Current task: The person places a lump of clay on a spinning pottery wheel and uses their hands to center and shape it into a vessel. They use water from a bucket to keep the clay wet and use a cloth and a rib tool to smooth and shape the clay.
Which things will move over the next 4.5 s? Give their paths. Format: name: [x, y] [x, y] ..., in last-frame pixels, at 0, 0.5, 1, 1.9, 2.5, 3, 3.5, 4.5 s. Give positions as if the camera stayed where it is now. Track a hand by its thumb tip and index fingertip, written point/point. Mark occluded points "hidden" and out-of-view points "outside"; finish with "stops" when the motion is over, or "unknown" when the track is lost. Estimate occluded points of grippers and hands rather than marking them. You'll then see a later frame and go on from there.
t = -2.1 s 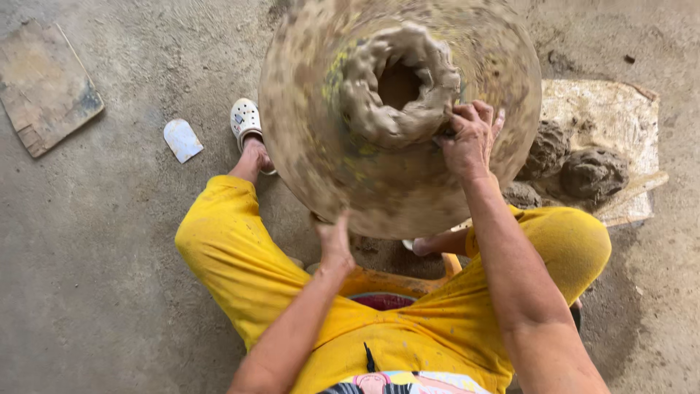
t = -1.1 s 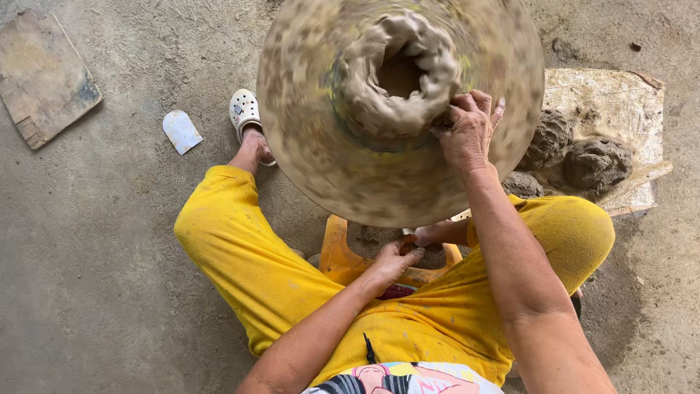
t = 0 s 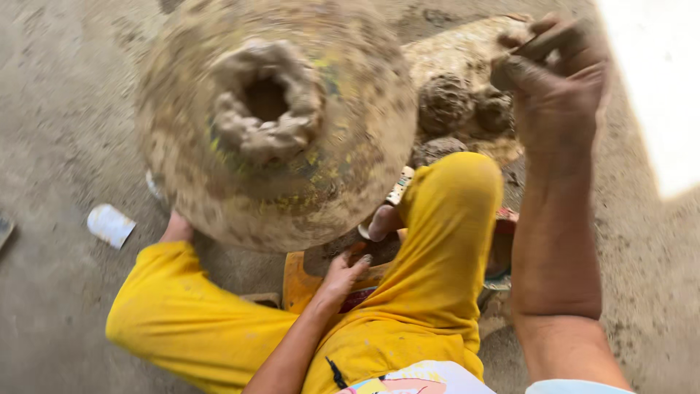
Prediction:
round mud-spattered pottery wheel: [277, 114] [277, 114] [277, 114] [277, 114] [290, 108] [279, 111] [279, 111] [297, 116]
hollow clay vessel: [266, 101] [266, 101] [266, 101] [266, 101] [265, 90] [283, 99] [281, 104] [290, 108]
left hand: [367, 260]/[364, 244] [363, 262]/[362, 251] [361, 260]/[360, 249] [358, 271]/[363, 261] [233, 197]/[226, 200] [376, 250]/[379, 245] [365, 254]/[367, 243] [188, 160]/[155, 159]
right hand: [516, 53]/[529, 36] [576, 132]/[626, 103] [471, 254]/[472, 253] [477, 243]/[475, 246] [262, 142]/[237, 107] [292, 86]/[301, 56] [287, 88]/[302, 55] [290, 94]/[300, 55]

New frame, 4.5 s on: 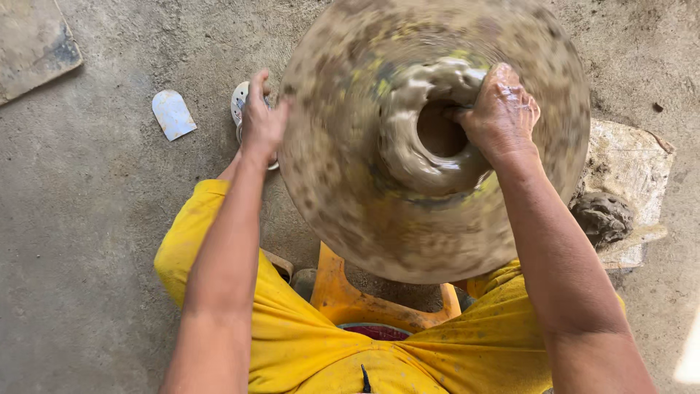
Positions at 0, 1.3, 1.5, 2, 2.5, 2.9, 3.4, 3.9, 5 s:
left hand: [293, 104]/[257, 78] [297, 155]/[251, 150] [277, 98]/[242, 87] [420, 303]/[413, 289] [416, 272]/[420, 254] [311, 154]/[269, 147] [287, 122]/[261, 108] [418, 305]/[413, 292] [314, 100]/[286, 65]
right hand: [450, 112]/[492, 81] [453, 112]/[496, 84] [452, 114]/[497, 87] [454, 110]/[500, 82] [455, 113]/[501, 83] [454, 113]/[504, 81] [450, 120]/[498, 82] [452, 121]/[506, 75] [446, 125]/[503, 71]

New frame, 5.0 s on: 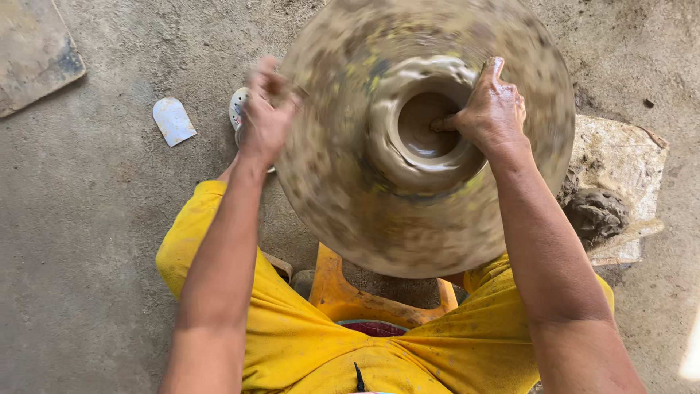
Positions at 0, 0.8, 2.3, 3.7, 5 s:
left hand: [306, 105]/[279, 73] [278, 135]/[262, 133] [275, 112]/[239, 90] [337, 240]/[297, 229] [318, 211]/[301, 209]

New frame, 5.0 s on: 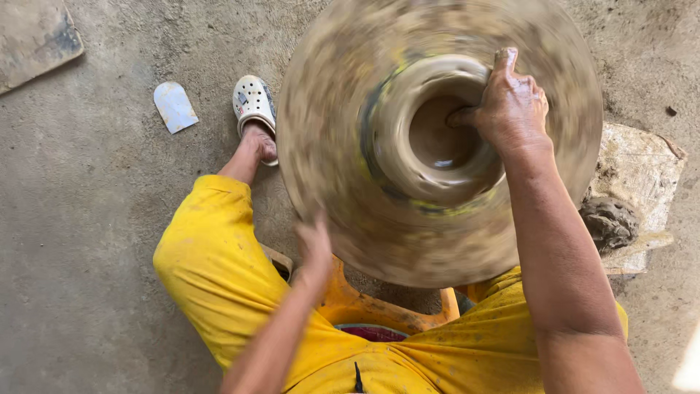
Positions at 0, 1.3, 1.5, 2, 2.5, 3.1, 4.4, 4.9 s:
red patterned cloth: hidden hidden hidden [559, 339] [559, 339] [559, 339] [529, 316] [578, 391]
left hand: [327, 211]/[310, 208] [410, 316]/[404, 290] [402, 317]/[399, 292] [397, 321]/[394, 297] [407, 325]/[403, 300] [388, 306]/[391, 283] [387, 315]/[397, 286] [387, 319]/[398, 291]
right hand: [449, 120]/[501, 61] [445, 135]/[505, 58] [537, 109]/[597, 53] outside outside [504, 340]/[498, 324] [548, 328]/[545, 319] [579, 376]/[583, 372]

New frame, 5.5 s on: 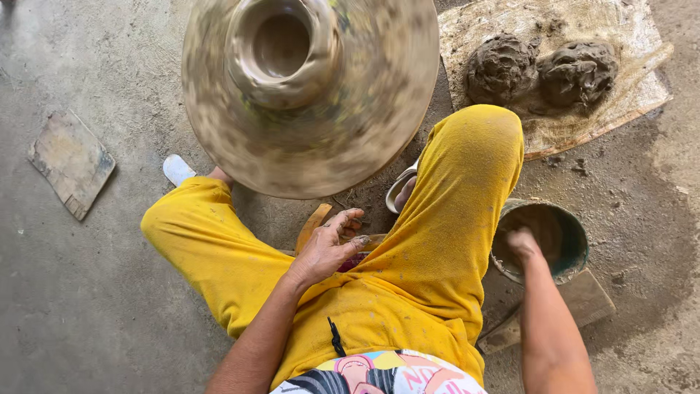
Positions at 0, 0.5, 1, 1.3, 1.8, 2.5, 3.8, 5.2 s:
red patterned cloth: hidden hidden hidden hidden hidden [598, 240] outside outside
left hand: [364, 240]/[362, 212] [366, 242]/[365, 214] [360, 238]/[360, 210] [349, 231]/[349, 205] [341, 231]/[341, 202] [555, 240]/[595, 210] outside [219, 90]/[218, 66]
right hand: [506, 243]/[502, 239] [512, 230]/[512, 232] [515, 216]/[514, 220] [518, 219]/[515, 222] [512, 220]/[507, 225] [593, 244]/[632, 233] [623, 230]/[639, 212] [307, 120]/[303, 107]

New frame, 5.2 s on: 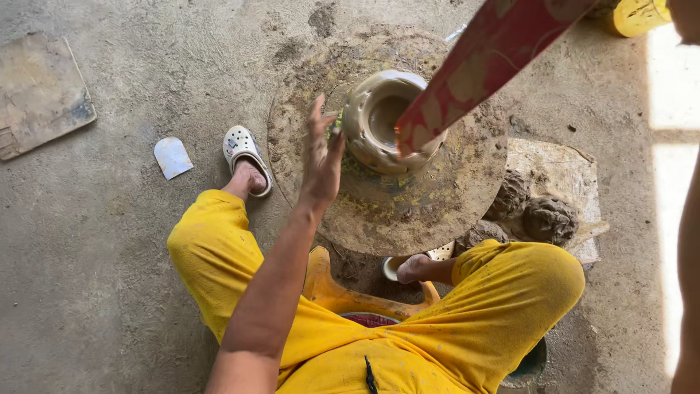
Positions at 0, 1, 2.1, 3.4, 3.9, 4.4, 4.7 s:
red patterned cloth: [481, 68] [402, 112] [400, 108] stops
left hand: [338, 135]/[333, 106] [299, 120]/[268, 104] [295, 157]/[258, 159] [331, 223]/[300, 229] [297, 173]/[266, 177] [278, 158]/[258, 156] [332, 210]/[294, 216]
right hand: [401, 193]/[398, 179] [408, 114]/[427, 80] [413, 110]/[431, 93] stops

